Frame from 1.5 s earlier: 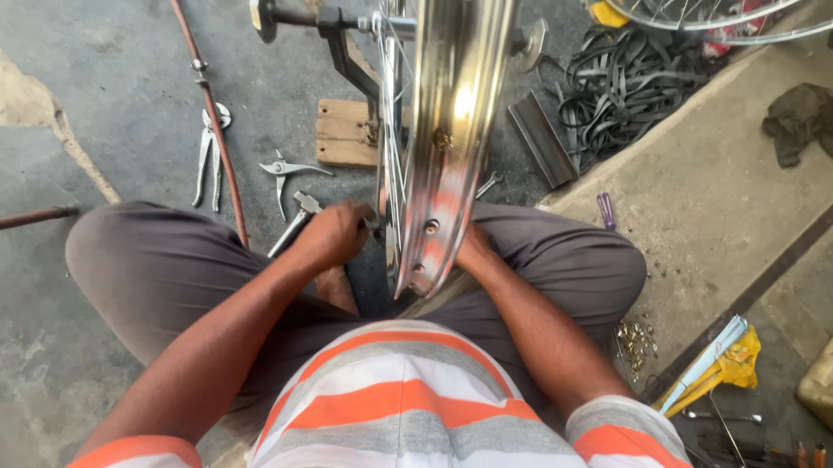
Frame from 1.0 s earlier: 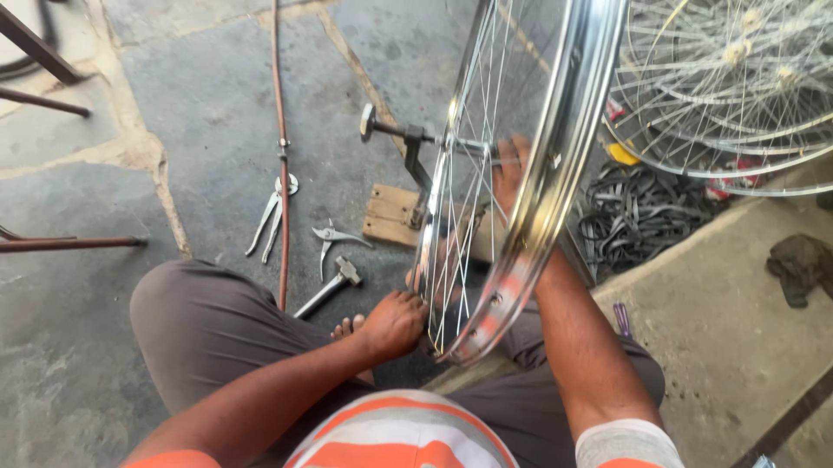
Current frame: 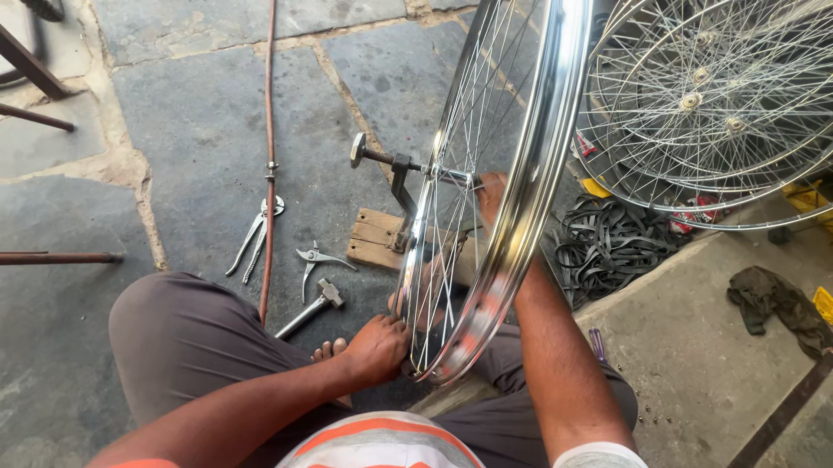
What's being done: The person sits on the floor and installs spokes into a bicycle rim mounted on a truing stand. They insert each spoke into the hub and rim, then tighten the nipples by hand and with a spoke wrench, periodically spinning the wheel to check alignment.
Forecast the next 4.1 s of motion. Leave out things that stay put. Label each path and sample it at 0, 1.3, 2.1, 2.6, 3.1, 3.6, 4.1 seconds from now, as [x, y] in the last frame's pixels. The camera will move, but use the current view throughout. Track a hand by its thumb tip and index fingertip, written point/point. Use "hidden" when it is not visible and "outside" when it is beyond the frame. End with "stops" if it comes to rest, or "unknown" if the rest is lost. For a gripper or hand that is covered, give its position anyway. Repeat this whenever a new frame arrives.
chrome spoked bicycle wheel: [492, 179] [482, 203] [470, 285] [469, 287] [470, 290] [482, 289] [513, 278]
left hand: [401, 361]/[403, 345] [378, 311]/[382, 287] [381, 319]/[375, 328] [386, 364]/[389, 346] [400, 392]/[402, 374] [408, 399]/[410, 376] [410, 393]/[413, 375]
right hand: [480, 189]/[483, 175] [477, 188]/[480, 182] [432, 323]/[435, 319] [433, 330]/[435, 326] [433, 333]/[434, 327] [443, 332]/[444, 328] [418, 313]/[417, 303]

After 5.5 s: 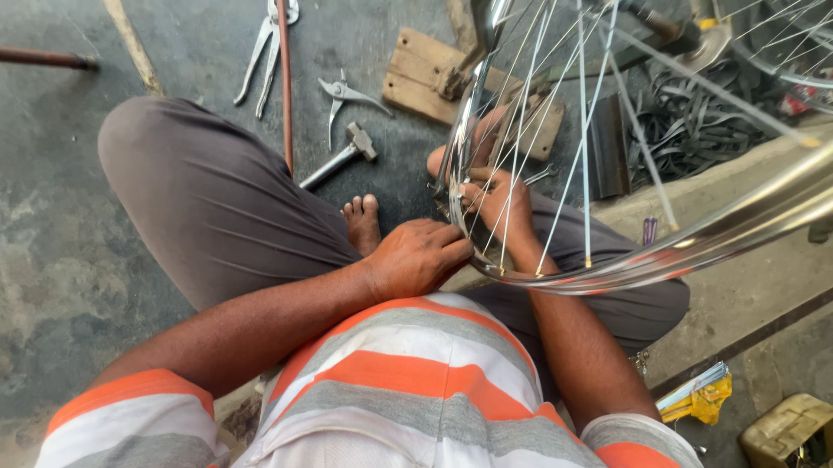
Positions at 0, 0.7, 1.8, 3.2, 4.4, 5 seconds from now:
chrome spoked bicycle wheel: [599, 130] [659, 26] [613, 123] outside outside outside
left hand: [462, 266]/[461, 254] [464, 261]/[463, 247] [465, 263]/[463, 252] [462, 198]/[455, 192] [466, 182]/[460, 169] [465, 206]/[464, 189]
right hand: [465, 189]/[469, 175] [473, 178]/[476, 168] [463, 186]/[466, 169] [464, 252]/[467, 233] [468, 244]/[472, 230] [469, 248]/[473, 236]

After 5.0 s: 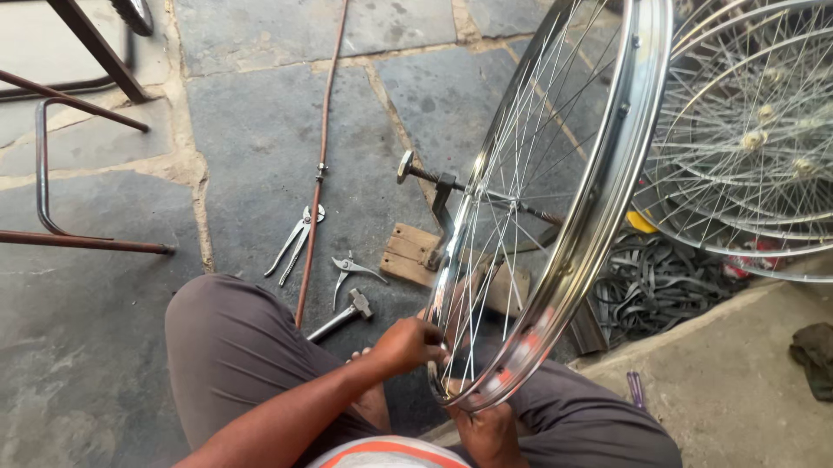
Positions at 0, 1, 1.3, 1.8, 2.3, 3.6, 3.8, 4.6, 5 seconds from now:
chrome spoked bicycle wheel: [536, 202] [517, 326] [520, 325] [515, 323] [513, 325] [520, 326] [515, 327] [514, 321] [506, 324]
small round metal spoke wrench: [444, 350] [437, 338] [441, 335] hidden hidden [436, 334] [434, 339] [431, 349] [431, 348]
left hand: [444, 359]/[444, 344] [436, 342]/[437, 325] [442, 339]/[440, 330] [440, 348]/[442, 315] [444, 346]/[442, 317] [433, 336]/[438, 328] [433, 343]/[439, 331] [435, 353]/[448, 348] [433, 324]/[435, 315]
right hand: [449, 401]/[453, 388] [443, 418]/[449, 394] [442, 416]/[451, 391] [441, 417]/[450, 394] [438, 418]/[445, 394] [446, 424]/[454, 405] [447, 424]/[454, 406] [447, 424]/[459, 412] [443, 418]/[451, 400]

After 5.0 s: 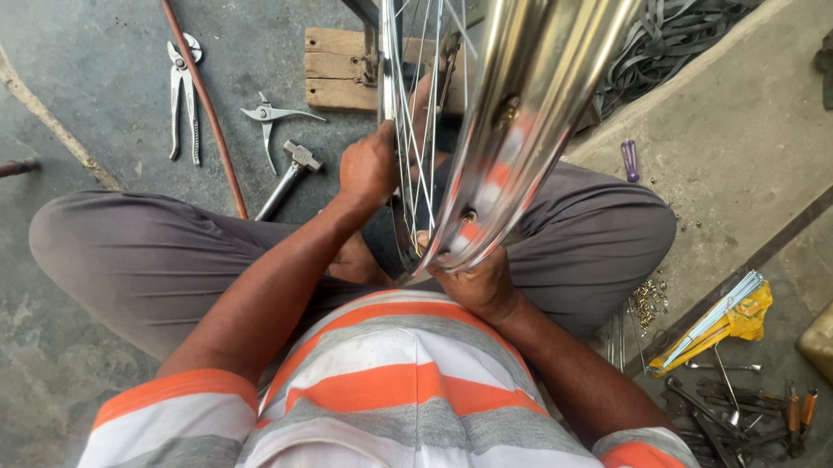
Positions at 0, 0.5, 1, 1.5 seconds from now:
small round metal spoke wrench: [394, 182] [395, 179] [393, 161] [394, 154]
left hand: [391, 151]/[391, 139] [395, 179]/[402, 173] [398, 168]/[395, 149] [393, 167]/[389, 141]
right hand: [419, 259]/[424, 239] [423, 269]/[430, 249] [417, 260]/[425, 239] [424, 271]/[436, 253]

